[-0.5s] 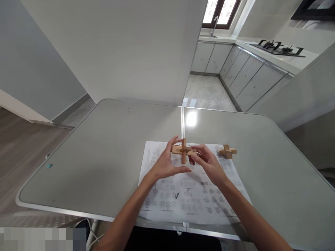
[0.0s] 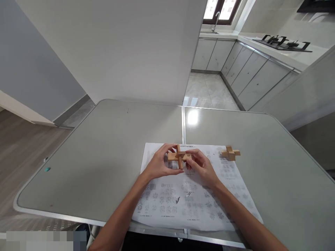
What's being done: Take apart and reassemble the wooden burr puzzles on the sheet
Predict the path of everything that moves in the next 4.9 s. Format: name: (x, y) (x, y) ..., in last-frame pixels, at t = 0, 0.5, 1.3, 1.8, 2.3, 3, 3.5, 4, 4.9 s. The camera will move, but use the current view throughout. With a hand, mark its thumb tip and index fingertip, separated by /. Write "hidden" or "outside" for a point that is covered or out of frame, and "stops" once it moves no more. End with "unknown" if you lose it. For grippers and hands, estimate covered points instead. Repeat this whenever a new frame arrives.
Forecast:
flat wooden slat with closed slot: (184, 158) (182, 156) (181, 156) (175, 159) (175, 158) (174, 150) (176, 153) (186, 161) (186, 162)
flat notched wooden slat: (180, 157) (180, 157) (180, 157) (182, 159) (182, 155) (196, 151) (183, 161) (185, 159) (185, 159)
flat notched wooden slat: (173, 156) (173, 157) (175, 157) (173, 161) (173, 161) (169, 145) (169, 147) (179, 154) (174, 152)
left hand: (184, 173)/(180, 147) (183, 171)/(179, 148) (185, 173)/(182, 146) (185, 176)/(183, 148) (182, 167)/(182, 147) (174, 151)/(174, 150) (175, 149)/(176, 153) (185, 158)/(185, 159) (181, 154)/(180, 156)
right hand: (188, 158)/(186, 155) (187, 156)/(184, 154) (187, 156)/(184, 155) (186, 157)/(183, 156) (181, 166)/(181, 152) (188, 160)/(191, 144) (179, 170)/(179, 151) (180, 169)/(188, 146) (181, 169)/(188, 148)

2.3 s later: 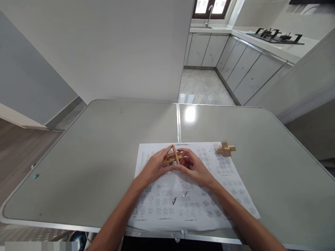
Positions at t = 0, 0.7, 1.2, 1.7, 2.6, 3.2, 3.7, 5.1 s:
flat wooden slat with closed slot: (170, 158) (168, 150) (170, 153) (181, 160) (181, 162) (182, 161) (181, 160) (188, 160)
flat notched wooden slat: (176, 155) (190, 151) (177, 162) (178, 159) stops
flat notched wooden slat: (167, 161) (163, 146) (163, 147) (173, 154) (168, 153) (168, 152) (168, 152) (167, 156)
left hand: (177, 167)/(176, 146) (168, 151)/(169, 150) (169, 149)/(170, 153) (179, 158)/(180, 159) (175, 154)/(175, 156) (173, 153)/(174, 155) (174, 153)/(173, 154) (168, 156)/(168, 150)
right hand: (176, 166)/(176, 152) (183, 160)/(186, 143) (174, 170)/(174, 151) (175, 169)/(182, 145) (176, 169)/(182, 147) (177, 167)/(182, 147) (178, 167)/(182, 146) (185, 169)/(183, 146)

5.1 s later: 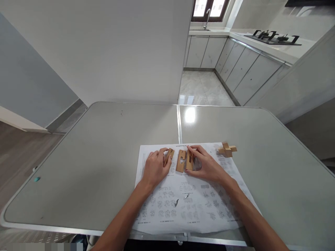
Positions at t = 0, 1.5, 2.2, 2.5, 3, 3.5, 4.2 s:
flat wooden slat with closed slot: (189, 160) (164, 154) (158, 152) (155, 151) (151, 149) stops
flat notched wooden slat: (181, 161) (160, 151) (149, 150) (144, 150) stops
flat notched wooden slat: (168, 157) hidden (137, 150) stops
light notched wooden block: (227, 149) (227, 149) (226, 147) (226, 146) (205, 147) (186, 171) (179, 158)
light notched wooden block: (221, 151) (221, 151) (212, 150) (208, 149) (201, 149) (182, 168) (173, 157)
light notched wooden block: (232, 149) (232, 149) (222, 148) (218, 147) (211, 147) (190, 167) (184, 161)
left hand: (170, 157)/(170, 151) (164, 154)/(162, 143) (161, 151)/(164, 145) (162, 152)/(166, 149) (174, 157)/(176, 154) (187, 187)/(193, 164) (184, 168)/(179, 154)
right hand: (187, 170)/(184, 147) (185, 164)/(178, 151) (234, 140)/(221, 145) (231, 142)/(227, 150) (205, 151)/(208, 165) (189, 176)/(198, 195) (183, 162)/(185, 173)

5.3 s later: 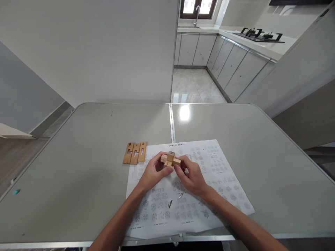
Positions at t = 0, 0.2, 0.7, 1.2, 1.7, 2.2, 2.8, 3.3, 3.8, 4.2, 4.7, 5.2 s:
light notched wooden block: (171, 160) (170, 159) (167, 157) (172, 161) (172, 161) (172, 161) (173, 163) (172, 164) (171, 164) (176, 158) (171, 167) (172, 164)
light notched wooden block: (165, 159) (165, 159) (163, 159) (166, 162) (166, 161) (166, 161) (168, 159) (164, 157) (159, 156) (156, 155) (165, 160) (171, 163)
light notched wooden block: (177, 162) (176, 162) (174, 160) (177, 166) (177, 164) (177, 163) (179, 163) (178, 165) (177, 164) (161, 151) (170, 156) (171, 157)
left hand: (176, 167)/(173, 159) (174, 164)/(172, 161) (168, 157)/(170, 161) (175, 165)/(173, 164) (179, 167)/(172, 162) (179, 168)/(171, 161) (168, 156)/(176, 158) (169, 156)/(175, 162) (167, 154)/(169, 164) (152, 147)/(161, 149) (162, 150)/(167, 150) (178, 168)/(171, 152)
right hand: (175, 166)/(176, 168) (175, 166)/(175, 167) (171, 169)/(176, 158) (170, 171)/(171, 154) (172, 168)/(171, 154) (173, 168)/(170, 154) (171, 170)/(172, 152) (172, 169)/(172, 153) (171, 169)/(172, 153) (173, 166)/(176, 149) (170, 166)/(172, 150) (178, 159)/(175, 158)

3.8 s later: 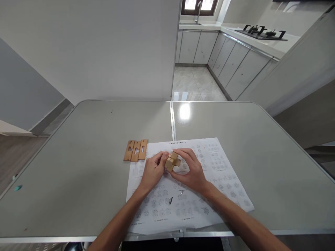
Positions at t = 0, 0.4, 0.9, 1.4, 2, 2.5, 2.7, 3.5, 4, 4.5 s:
light notched wooden block: (171, 162) (176, 156) (171, 165) (172, 162) (173, 160) (172, 160) (167, 160) (157, 149) (151, 142) (151, 147)
light notched wooden block: (160, 154) (157, 153) (166, 157) (173, 160) (164, 155) (166, 160) (163, 161) hidden hidden (145, 152)
light notched wooden block: (177, 162) (162, 149) (171, 153) (172, 155) (180, 165) (177, 162) (172, 160) (164, 142) (159, 143) (157, 148)
left hand: (167, 151)/(170, 162) (153, 145)/(162, 147) (162, 148)/(168, 148) (178, 166)/(172, 150) (167, 162)/(166, 146) (174, 172)/(170, 148) (175, 168)/(168, 148) (161, 154)/(166, 146) (161, 153)/(163, 149) (170, 164)/(174, 160)
right hand: (172, 167)/(172, 151) (173, 164)/(177, 147) (170, 164)/(172, 148) (178, 157)/(175, 156) (183, 154)/(183, 163) (180, 153)/(178, 152) (178, 156)/(175, 154) (171, 165)/(166, 154) (173, 163)/(168, 155) (176, 162)/(174, 164)

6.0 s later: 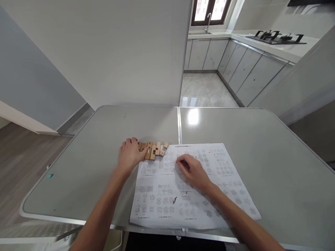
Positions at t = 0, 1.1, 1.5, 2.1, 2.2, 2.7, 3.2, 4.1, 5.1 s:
flat wooden slat with closed slot: (149, 151) (132, 158) (131, 158) (133, 157) (144, 161) (183, 177) (183, 177) (179, 181) (179, 181)
flat notched wooden slat: (143, 148) (128, 154) hidden hidden hidden hidden (177, 172) (171, 174) (171, 174)
flat notched wooden slat: (139, 146) hidden hidden hidden (103, 183) (105, 180) (105, 180) (107, 179) (168, 169)
left hand: (146, 148)/(136, 142) (133, 158)/(129, 152) (132, 158)/(130, 155) (133, 157)/(132, 162) (143, 162)/(140, 167) (178, 177)/(178, 180) (181, 178)/(183, 164) (116, 174)/(110, 174) (169, 158)/(170, 169)
right hand: (180, 162)/(178, 166) (180, 164)/(178, 166) (180, 164)/(178, 166) (180, 164)/(178, 166) (181, 163)/(178, 166) (187, 154)/(186, 157) (185, 155)/(185, 158) (185, 157)/(184, 159) (181, 161)/(180, 165)

